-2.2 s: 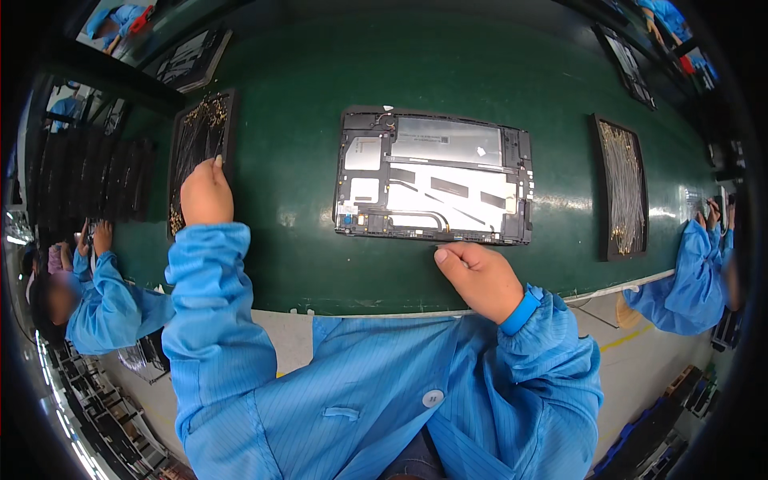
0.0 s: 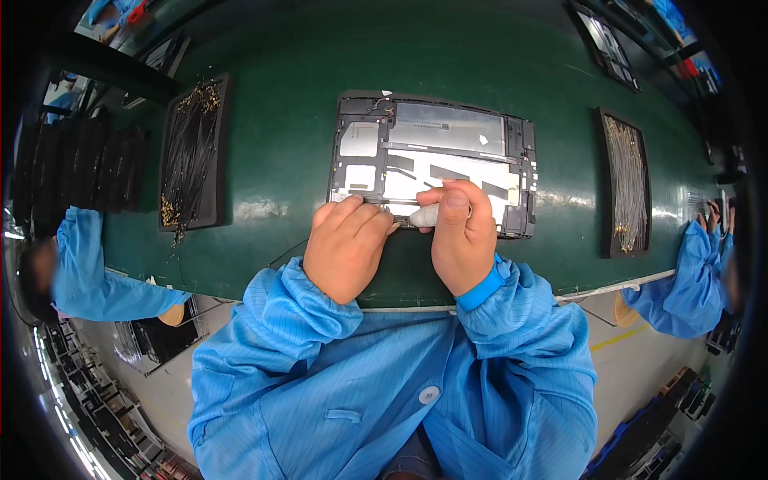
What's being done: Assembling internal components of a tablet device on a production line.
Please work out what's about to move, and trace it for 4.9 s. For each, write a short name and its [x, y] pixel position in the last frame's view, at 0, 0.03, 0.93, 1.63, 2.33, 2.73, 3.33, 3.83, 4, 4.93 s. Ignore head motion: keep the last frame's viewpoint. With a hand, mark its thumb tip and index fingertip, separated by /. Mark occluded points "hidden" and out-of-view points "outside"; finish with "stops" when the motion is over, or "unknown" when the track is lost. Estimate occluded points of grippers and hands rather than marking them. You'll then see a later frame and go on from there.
white pointed pressing tool: [425, 216] [426, 214] [427, 198] [416, 199] hidden hidden hidden hidden hidden [436, 298]
thin black antenna cable: [295, 247] [295, 245] [294, 190] [363, 258] [360, 229] [342, 169] stops
thin gray antenna cable: hidden hidden hidden hidden hidden hidden [622, 234] [613, 279] [601, 283] [389, 260]
left hand: [381, 231]/[388, 217] [382, 231]/[389, 216] [314, 198]/[317, 194] [374, 275]/[377, 262] [369, 243]/[371, 230] [348, 223]/[369, 227] [367, 222]/[383, 231] [386, 228]/[393, 229] [420, 251]/[413, 230] [384, 287]/[380, 264]
right hand: [446, 197]/[442, 184] [445, 196]/[441, 185] [444, 161]/[436, 157] [437, 164]/[427, 148] [369, 186]/[373, 163] [574, 136]/[570, 136] [629, 236]/[628, 237] [641, 253]/[640, 242] [649, 244]/[651, 231] [408, 259]/[407, 239]

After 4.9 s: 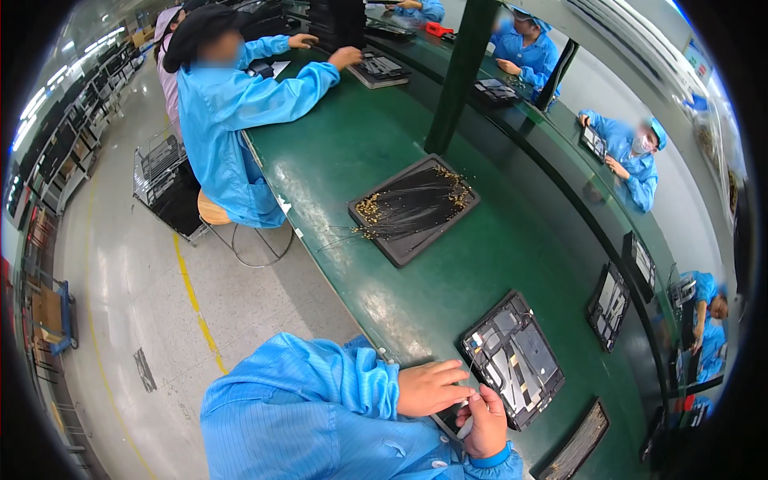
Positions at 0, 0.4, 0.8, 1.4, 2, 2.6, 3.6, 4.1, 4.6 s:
white pointed pressing tool: [466, 426] [465, 418] [452, 415] [434, 408] [440, 417] [482, 432] [515, 413] stops
thin gray antenna cable: [469, 390] [468, 376] [453, 370] [426, 367] [434, 345] [487, 389] [496, 400] stops
left hand: [456, 400]/[472, 389] [452, 390]/[468, 378] [439, 384]/[449, 376] [419, 379]/[428, 371] [429, 392]/[435, 384] [475, 396]/[482, 392] [487, 401]/[493, 398] stops
right hand: [477, 397]/[478, 388] [470, 388]/[471, 378] [457, 382]/[458, 372] [436, 379]/[439, 365] [442, 391]/[446, 377] [503, 413]/[501, 401] [529, 417]/[536, 410] unknown

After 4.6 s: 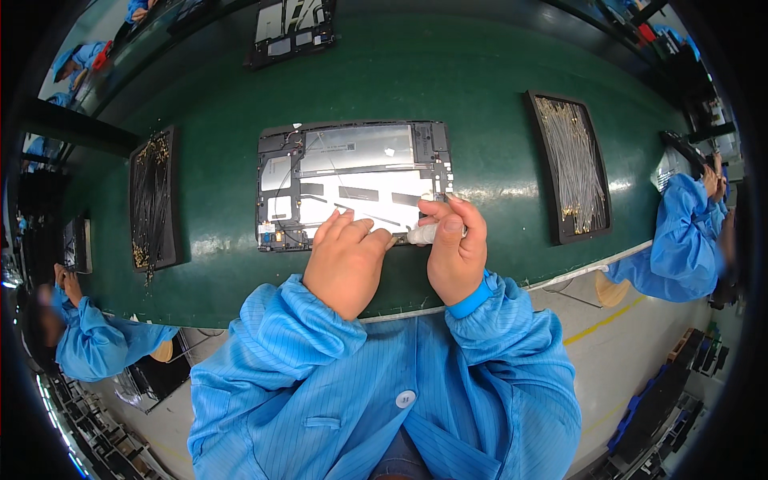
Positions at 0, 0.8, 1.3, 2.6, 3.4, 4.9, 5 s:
open tablet chassis: [355, 185] [355, 185] [347, 178] outside stops
open tablet chassis: [293, 29] [293, 29] [293, 29] [219, 47] [238, 58] [388, 179] [388, 179]
white pointed pressing tool: [424, 234] [412, 227] [458, 210] [455, 155] hidden hidden hidden
thin gray antenna cable: [392, 238] [336, 204] [371, 222] hidden hidden hidden hidden
thin black antenna cable: hidden hidden hidden hidden hidden [172, 165] [249, 176]
left hand: [380, 248]/[384, 235] [386, 241]/[381, 226] [370, 222]/[362, 219] [192, 79]/[206, 98] [182, 144]/[190, 130] [168, 182]/[166, 177] [230, 191]/[228, 181]
right hand: [440, 223]/[448, 200] [384, 224]/[393, 212] [473, 169]/[471, 158] [437, 129]/[448, 124] [414, 211]/[412, 203] [388, 236]/[387, 223] [397, 233]/[394, 223]

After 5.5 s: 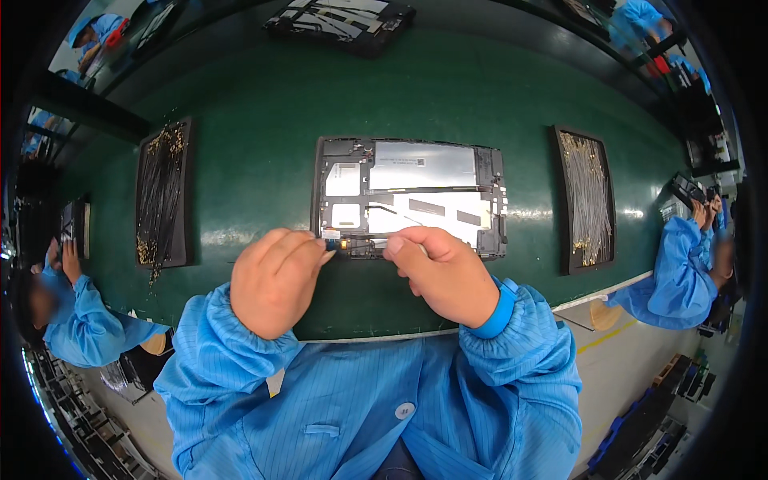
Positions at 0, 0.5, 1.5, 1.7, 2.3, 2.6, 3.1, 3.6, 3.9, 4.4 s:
white pointed pressing tool: hidden [431, 287] [396, 249] [403, 256] [409, 228] [408, 226] hidden hidden hidden hidden
thin black antenna cable: [348, 244] [279, 272] [286, 256] [283, 256] [292, 223] [344, 306] [348, 245] [390, 171] stops
left hand: [321, 258]/[322, 243] [370, 268]/[371, 256] [366, 262]/[371, 250] [365, 266]/[369, 253] [304, 227]/[303, 231] [346, 298]/[347, 294] [357, 268]/[360, 265] unknown
right hand: [395, 249]/[392, 242] [418, 244]/[405, 245] [395, 237]/[397, 234] [372, 253]/[378, 252] [430, 196]/[420, 188] [429, 190]/[418, 183] [356, 220]/[359, 200] [586, 222]/[588, 218] [595, 253]/[595, 254] [591, 271]/[587, 275]

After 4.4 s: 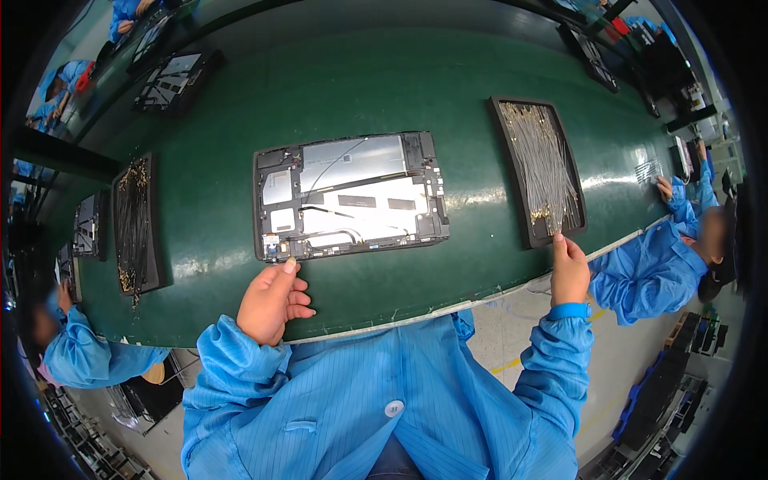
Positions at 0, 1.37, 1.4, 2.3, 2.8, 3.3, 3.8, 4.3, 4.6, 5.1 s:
open tablet chassis: [350, 196] [350, 196] [350, 196] [350, 196] [350, 196] [350, 196] [350, 196] [335, 191] [314, 195] [246, 152]
white pointed pressing tool: hidden [438, 291] [463, 263] [423, 233] [416, 236] [425, 226] [474, 250] [459, 264] [458, 271] [446, 216]
thin black antenna cable: [317, 179] [317, 179] [317, 179] [317, 179] [317, 179] [317, 179] [317, 179] [291, 179] hidden hidden
thin gray antenna cable: [553, 204] [311, 273] [302, 275] [352, 239] [355, 229] [337, 208] [352, 216] [351, 213] hidden hidden
left hand: [291, 261]/[302, 271] [370, 301]/[368, 287] [366, 299]/[364, 287] [377, 248]/[379, 237] [379, 249]/[381, 237] [303, 203]/[302, 193] [224, 272]/[215, 266] [282, 263]/[259, 232] [282, 261]/[257, 231] [273, 248]/[225, 227]
right hand: [561, 237]/[559, 242] [418, 270]/[418, 270] [430, 261]/[434, 257] [446, 221]/[440, 210] [426, 223]/[424, 220] [442, 196]/[431, 192] [487, 208]/[483, 205] [455, 213]/[456, 207] [445, 216]/[436, 220] [419, 155]/[408, 169]

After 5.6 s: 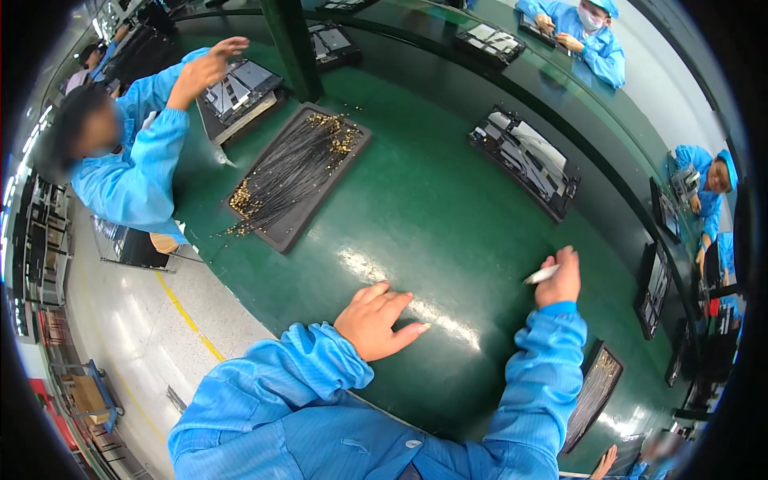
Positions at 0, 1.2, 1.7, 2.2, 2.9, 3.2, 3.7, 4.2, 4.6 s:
white pointed pressing tool: [544, 274] [405, 417] [409, 417] [413, 413] [420, 407] [418, 414] [416, 416] [410, 419] [383, 416]
left hand: [417, 327]/[408, 295] [355, 349]/[351, 331] outside outside outside outside outside [374, 434]/[398, 420] [319, 353]/[325, 345]
right hand: [569, 247]/[571, 247] [402, 392]/[396, 371] [410, 393]/[401, 372] [416, 390]/[407, 369] [417, 388]/[409, 368] [420, 389]/[411, 370] [419, 392]/[411, 371] [414, 392]/[405, 373] [378, 392]/[373, 373]

